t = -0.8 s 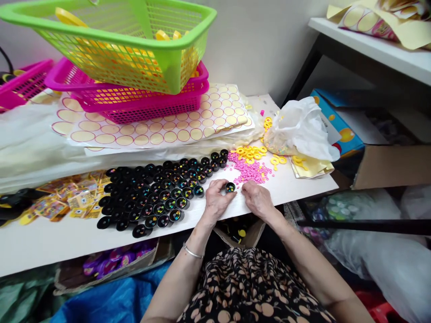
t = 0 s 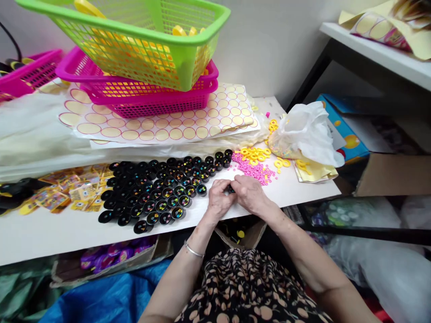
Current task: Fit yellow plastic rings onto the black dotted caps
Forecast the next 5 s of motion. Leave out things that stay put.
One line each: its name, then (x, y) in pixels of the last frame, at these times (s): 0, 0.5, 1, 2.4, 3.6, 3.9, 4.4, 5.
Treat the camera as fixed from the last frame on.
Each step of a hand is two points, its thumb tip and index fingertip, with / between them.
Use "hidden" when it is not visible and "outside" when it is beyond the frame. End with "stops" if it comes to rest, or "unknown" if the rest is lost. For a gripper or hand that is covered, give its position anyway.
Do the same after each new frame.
yellow plastic ring: (278, 164) hidden hidden (235, 189) (236, 186) (236, 186) (241, 199) (253, 225)
left hand: (234, 192)/(235, 186) (236, 191)/(234, 183) (236, 193)/(233, 183) (234, 185)/(236, 186) (236, 178)/(235, 185) (235, 178)/(235, 186) (250, 208)/(247, 198) (262, 232)/(262, 224)
right hand: (235, 189)/(231, 189) (268, 164)/(267, 166) (268, 161)/(272, 161) (235, 182)/(233, 187) (232, 187)/(233, 185) (233, 187)/(233, 186) (248, 210)/(246, 198) (258, 243)/(243, 218)

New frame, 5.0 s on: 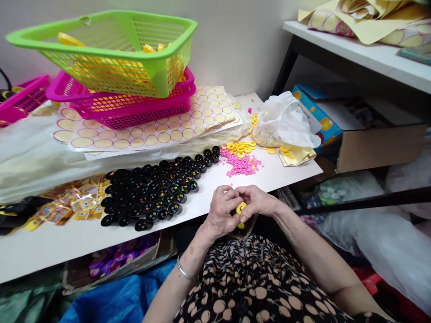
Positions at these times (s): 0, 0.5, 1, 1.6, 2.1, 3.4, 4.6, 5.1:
yellow plastic ring: (241, 208) (238, 210) (242, 214) (240, 217) (239, 214) hidden hidden hidden
left hand: (248, 212)/(248, 206) (242, 213)/(245, 210) (247, 216)/(248, 215) (244, 218)/(243, 222) (243, 218)/(245, 217) (217, 158)/(218, 155) (231, 190)/(227, 183) (227, 190)/(228, 186)
right hand: (242, 221)/(230, 203) (240, 221)/(232, 203) (242, 225)/(236, 208) (237, 225)/(230, 211) (237, 224)/(231, 211) (228, 228)/(232, 224) (233, 180)/(233, 183) (226, 186)/(223, 188)

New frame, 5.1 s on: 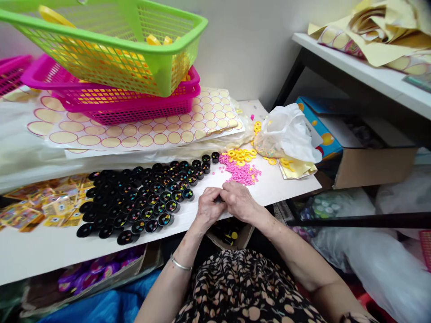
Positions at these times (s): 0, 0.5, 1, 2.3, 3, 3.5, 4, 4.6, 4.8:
yellow plastic ring: (272, 161) (270, 159) (274, 162) (226, 196) (225, 198) (230, 206) (236, 220) (240, 237) (239, 238)
left hand: (226, 201)/(227, 197) (229, 201)/(227, 195) (228, 205)/(223, 192) (224, 191)/(225, 194) (224, 189)/(225, 196) (239, 214)/(235, 202) (244, 233)/(244, 220) (246, 245)/(245, 240) (241, 243)/(242, 242)
right hand: (226, 197)/(222, 199) (266, 162)/(266, 160) (276, 166)/(272, 167) (224, 202)/(224, 198) (226, 189)/(225, 193) (234, 193)/(232, 200) (239, 229)/(232, 218) (242, 250)/(226, 232) (239, 254)/(227, 235)

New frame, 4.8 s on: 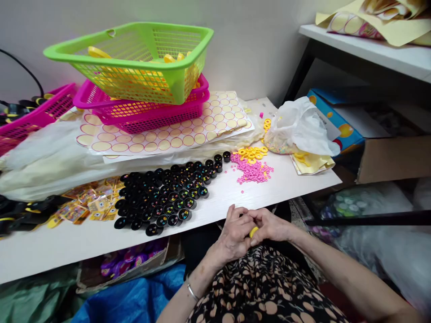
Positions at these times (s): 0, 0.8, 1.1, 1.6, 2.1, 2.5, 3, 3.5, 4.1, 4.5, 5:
black dotted cap: (203, 192) hidden hidden (231, 196) (235, 194) (233, 196) (231, 197) (234, 193) stops
yellow plastic ring: hidden hidden hidden hidden hidden hidden hidden hidden (268, 145) (244, 189) (237, 202)
left hand: (256, 236)/(257, 235) (209, 196)/(215, 193) (209, 198)/(210, 188) (232, 199)/(232, 193) (242, 201)/(238, 192) (240, 200)/(240, 194) (239, 199)/(238, 198) (239, 199)/(238, 194) (241, 201)/(234, 187) (236, 196)/(233, 190) (237, 200)/(237, 200)
right hand: (254, 245)/(241, 228) (248, 233)/(246, 231) (245, 210)/(245, 211) (247, 192)/(245, 195) (246, 191)/(245, 192) (239, 193)/(237, 198) (238, 198)/(234, 199) (250, 167)/(248, 170) (261, 148)/(262, 151) (250, 187)/(250, 187) (240, 206)/(233, 200)

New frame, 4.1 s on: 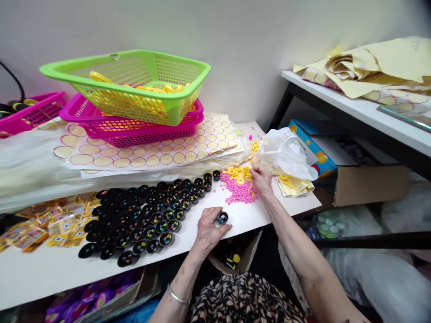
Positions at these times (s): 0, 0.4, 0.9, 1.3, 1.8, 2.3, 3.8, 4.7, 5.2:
yellow plastic ring: (256, 168) (232, 213) (225, 227) (224, 217) (224, 215) (224, 220) (232, 244) (240, 267) hidden
left hand: (228, 225)/(223, 209) (224, 220)/(222, 213) (224, 225)/(224, 224) (218, 213)/(216, 214) (223, 216)/(224, 215) (224, 212)/(224, 215) (240, 262)/(241, 234) (236, 271)/(242, 237) (210, 193)/(207, 185)
right hand: (250, 170)/(250, 173) (238, 212)/(238, 210) (227, 232)/(220, 224) (223, 223)/(221, 217) (223, 217)/(222, 213) (223, 213)/(222, 212) (238, 231)/(227, 234) (236, 278)/(225, 261) (223, 267)/(228, 260)

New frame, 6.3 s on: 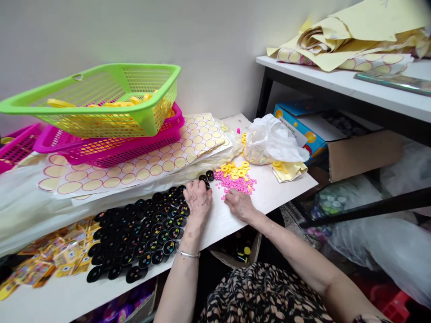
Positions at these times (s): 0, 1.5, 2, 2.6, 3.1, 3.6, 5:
yellow plastic ring: hidden hidden hidden (242, 170) (239, 194) (225, 226) (223, 214)
left hand: (209, 190)/(206, 187) (226, 216)/(225, 210) (223, 216)/(224, 212) (227, 217)/(224, 209) (216, 215)/(214, 210) (222, 221)/(223, 224) (219, 205)/(222, 210)
right hand: (226, 200)/(228, 203) (224, 210)/(222, 214) (221, 214)/(221, 217) (240, 174)/(241, 173) (240, 191)/(242, 186) (227, 232)/(220, 225) (221, 205)/(221, 210)

